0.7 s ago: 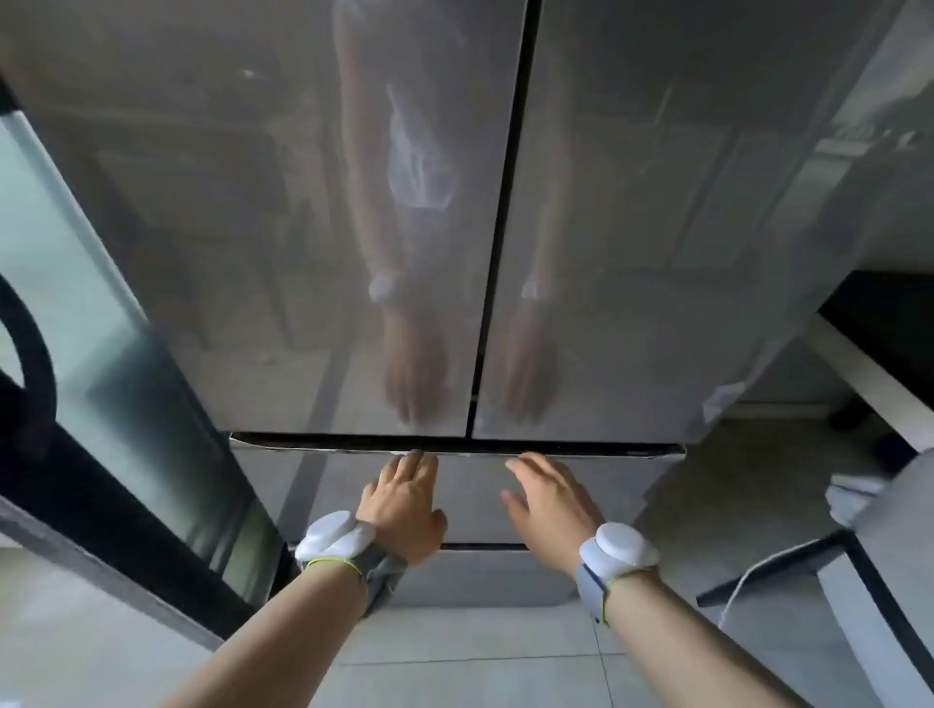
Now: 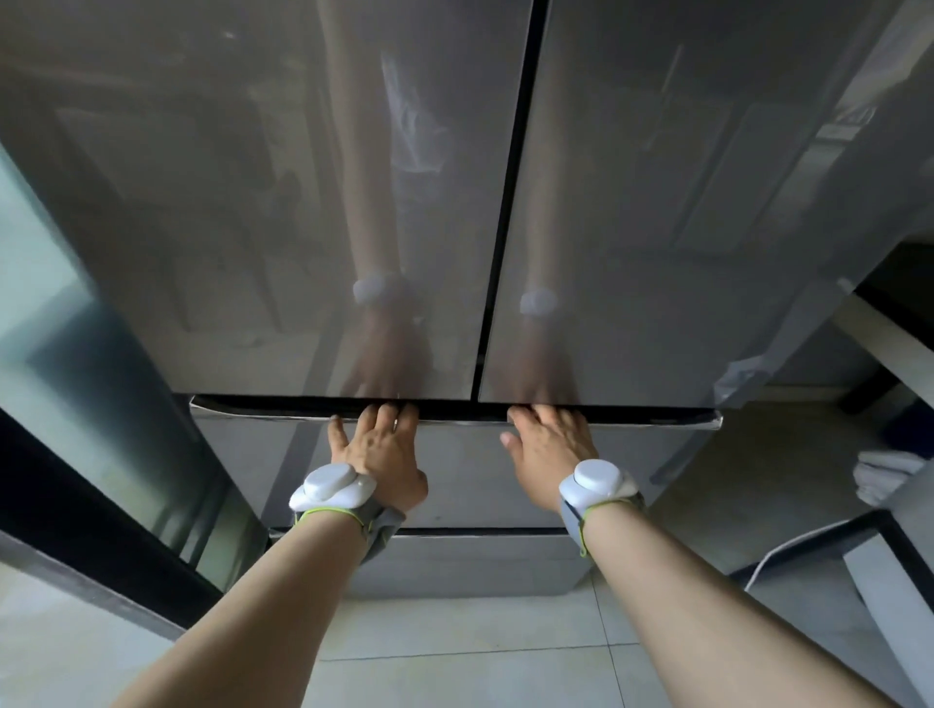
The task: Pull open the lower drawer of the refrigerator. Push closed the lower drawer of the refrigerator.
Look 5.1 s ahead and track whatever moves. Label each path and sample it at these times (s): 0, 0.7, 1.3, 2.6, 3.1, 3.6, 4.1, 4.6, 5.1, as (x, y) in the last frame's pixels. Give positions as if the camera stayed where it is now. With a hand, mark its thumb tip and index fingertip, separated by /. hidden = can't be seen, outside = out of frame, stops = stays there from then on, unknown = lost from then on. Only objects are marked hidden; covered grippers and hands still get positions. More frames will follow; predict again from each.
grey refrigerator drawer: (455, 470) (446, 525) (466, 690) outside outside outside (473, 583) (465, 479) (461, 462)
left hand: (417, 467)/(413, 405) (413, 524)/(409, 443) outside/(399, 630) outside outside outside (421, 609)/(412, 552) (428, 492)/(421, 421) (427, 474)/(421, 398)
right hand: (507, 437)/(515, 425) (520, 482)/(520, 470) (566, 690)/(552, 670) outside outside outside (543, 549)/(527, 548) (524, 437)/(514, 437) (516, 419)/(508, 417)

